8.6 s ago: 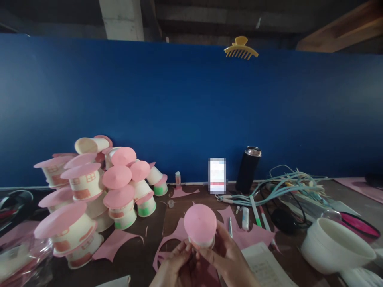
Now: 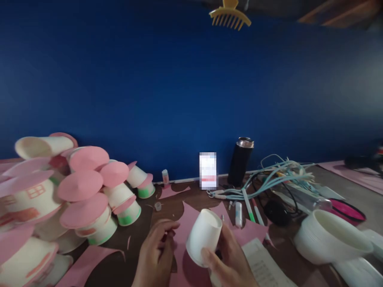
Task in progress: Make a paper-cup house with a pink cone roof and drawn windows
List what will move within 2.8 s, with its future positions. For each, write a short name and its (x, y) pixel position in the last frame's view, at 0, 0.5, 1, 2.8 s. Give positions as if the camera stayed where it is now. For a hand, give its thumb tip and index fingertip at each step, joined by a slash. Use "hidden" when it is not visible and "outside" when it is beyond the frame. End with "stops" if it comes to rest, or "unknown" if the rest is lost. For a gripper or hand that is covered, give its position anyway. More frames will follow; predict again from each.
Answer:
white paper cup: (204, 237) (178, 231) (177, 225) (174, 220)
left hand: (169, 233)/(177, 229) (177, 232)/(168, 211) (180, 229)/(173, 208) (177, 227)/(166, 205)
right hand: (206, 246)/(206, 217) (211, 246)/(214, 216) (243, 220)/(236, 209) (294, 207)/(294, 204)

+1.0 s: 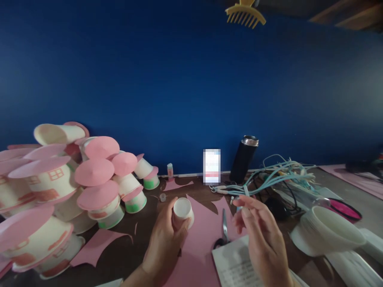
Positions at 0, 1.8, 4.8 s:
white paper cup: (183, 214) (180, 209) (190, 223)
white marker with pink end: (260, 209) (260, 209) (238, 249)
right hand: (247, 210)/(241, 201) (295, 203)/(295, 200) (220, 233)/(215, 225)

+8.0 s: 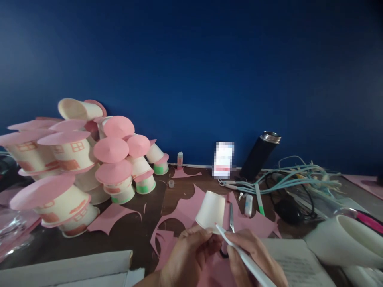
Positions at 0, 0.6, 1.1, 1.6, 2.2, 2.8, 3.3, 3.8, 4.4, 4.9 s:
white marker with pink end: (245, 257) (253, 267) (254, 266) (256, 263) (255, 262) (255, 261) (255, 261) (254, 262) stops
left hand: (213, 230)/(217, 232) (219, 232)/(227, 234) (218, 231)/(225, 239) (219, 233)/(225, 239) (219, 233)/(226, 239) (222, 239)/(228, 245) (221, 236)/(227, 245) unknown

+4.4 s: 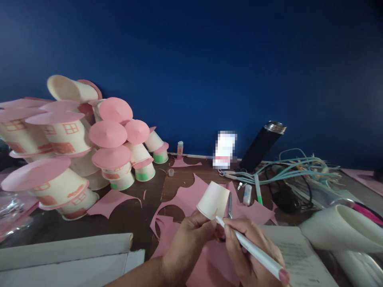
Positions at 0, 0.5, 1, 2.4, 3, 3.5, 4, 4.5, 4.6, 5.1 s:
white marker with pink end: (252, 248) (252, 248) (257, 252) (262, 243) stops
left hand: (219, 220)/(226, 230) (221, 223)/(227, 226) (213, 211)/(220, 219) (215, 215)/(227, 220) (213, 213)/(222, 220) (212, 212)/(221, 215) (209, 210)/(217, 212) (206, 208)/(215, 208) (205, 208)/(215, 209) (204, 209)/(210, 209)
right hand: (228, 230)/(223, 226) (228, 231)/(223, 227) (233, 233)/(227, 226) (236, 226)/(232, 220) (235, 225)/(231, 219) (237, 225)/(233, 220) stops

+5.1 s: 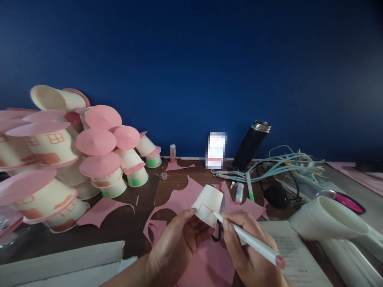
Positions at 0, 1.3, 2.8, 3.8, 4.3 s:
left hand: (195, 210)/(202, 210) (194, 208)/(199, 208) (203, 217)/(205, 211) stops

